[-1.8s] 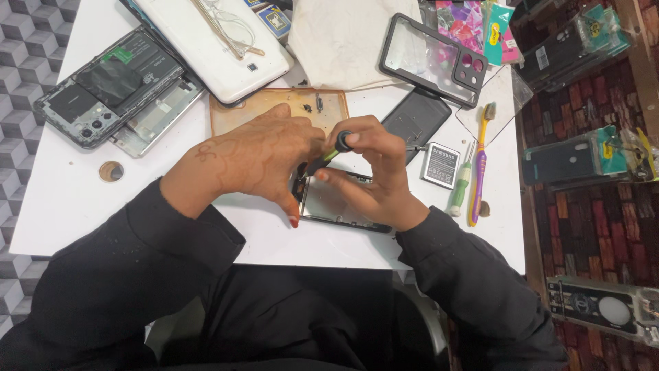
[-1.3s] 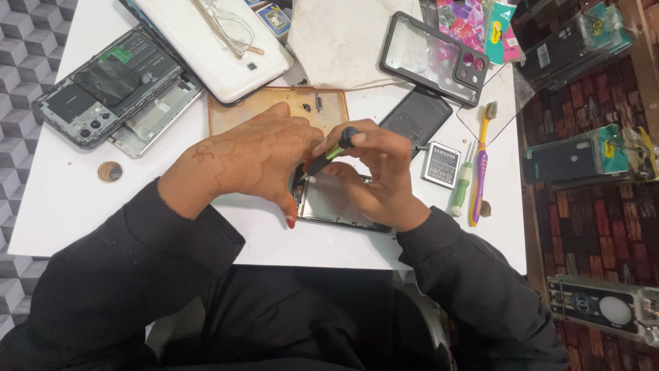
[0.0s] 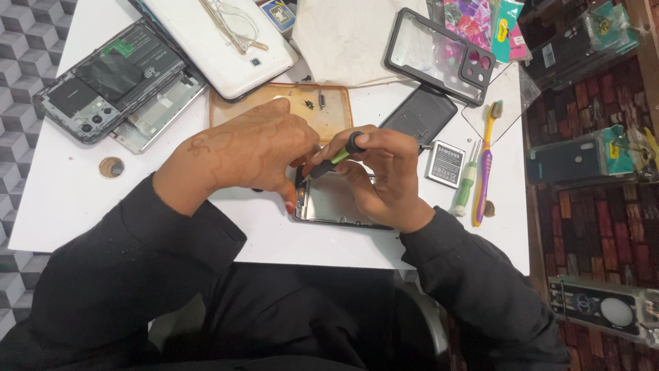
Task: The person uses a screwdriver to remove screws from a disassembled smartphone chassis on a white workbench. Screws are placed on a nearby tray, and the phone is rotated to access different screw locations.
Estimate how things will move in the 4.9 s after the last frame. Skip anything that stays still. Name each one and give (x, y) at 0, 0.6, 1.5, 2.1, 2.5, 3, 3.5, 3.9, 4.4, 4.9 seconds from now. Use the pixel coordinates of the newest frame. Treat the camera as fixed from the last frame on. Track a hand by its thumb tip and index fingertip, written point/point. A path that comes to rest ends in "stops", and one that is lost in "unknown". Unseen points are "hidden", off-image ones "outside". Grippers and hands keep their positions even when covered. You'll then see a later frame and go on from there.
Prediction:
black and green precision screwdriver: (334, 161) (335, 161) (331, 165) (331, 167) (330, 165) (322, 171) (319, 177) (328, 173) (330, 172) (321, 170)
left hand: (293, 214)/(301, 176) (291, 198)/(300, 181) (287, 191)/(296, 179) (290, 194)/(299, 180) (284, 179)/(295, 177) (287, 186)/(298, 178) (282, 180)/(293, 178) (282, 178)/(299, 177) (285, 183)/(298, 179) (290, 192)/(296, 179)
right hand: (341, 166)/(360, 141) (343, 165)/(361, 140) (336, 171)/(356, 150) (334, 171)/(355, 150) (334, 176)/(353, 153) (325, 187)/(347, 162) (320, 187)/(334, 165) (331, 178)/(352, 163) (332, 178)/(353, 160) (328, 180)/(341, 161)

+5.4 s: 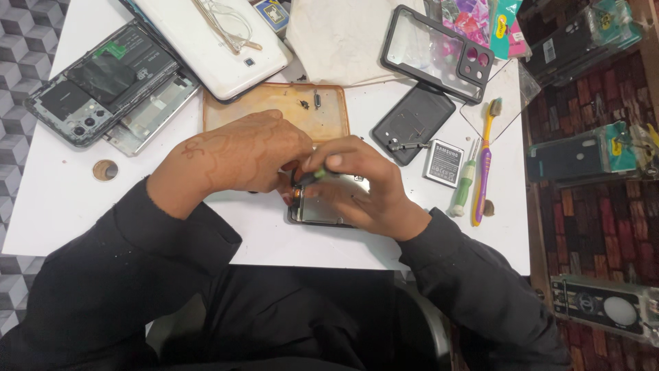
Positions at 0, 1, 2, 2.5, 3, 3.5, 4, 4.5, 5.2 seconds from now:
black and green precision screwdriver: (317, 174) (329, 172) (334, 171) (369, 141) (344, 140) (338, 169) (335, 172) (330, 180) (325, 180)
left hand: (285, 186)/(292, 176) (287, 183)/(297, 178) (291, 184)/(298, 182) (280, 94)/(289, 100) (268, 76)/(286, 76) (301, 152)/(299, 142) (300, 174)/(307, 157) (300, 197)/(295, 175) (295, 197)/(299, 183)
right hand: (317, 187)/(333, 158) (332, 176)/(353, 161) (337, 175)/(362, 157) (364, 151)/(413, 125) (341, 152)/(372, 120) (339, 179)/(363, 147) (337, 180)/(360, 151) (329, 187)/(352, 163) (323, 187)/(342, 164)

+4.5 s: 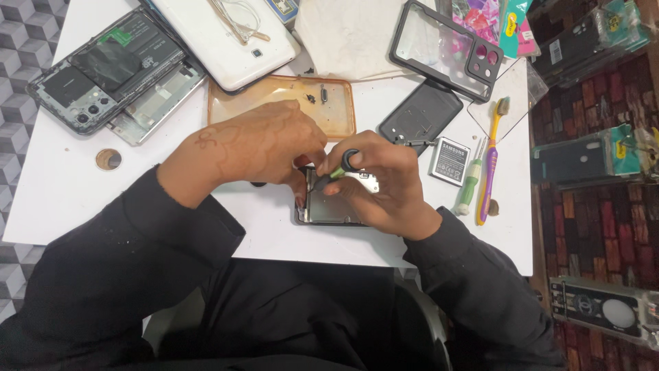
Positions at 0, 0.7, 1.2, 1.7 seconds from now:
left hand: (302, 193)/(298, 170) (297, 193)/(302, 179) (304, 202)/(304, 186) (307, 215)/(301, 192)
right hand: (332, 183)/(357, 159) (326, 183)/(347, 159) (320, 191)/(341, 163) (332, 213)/(340, 167)

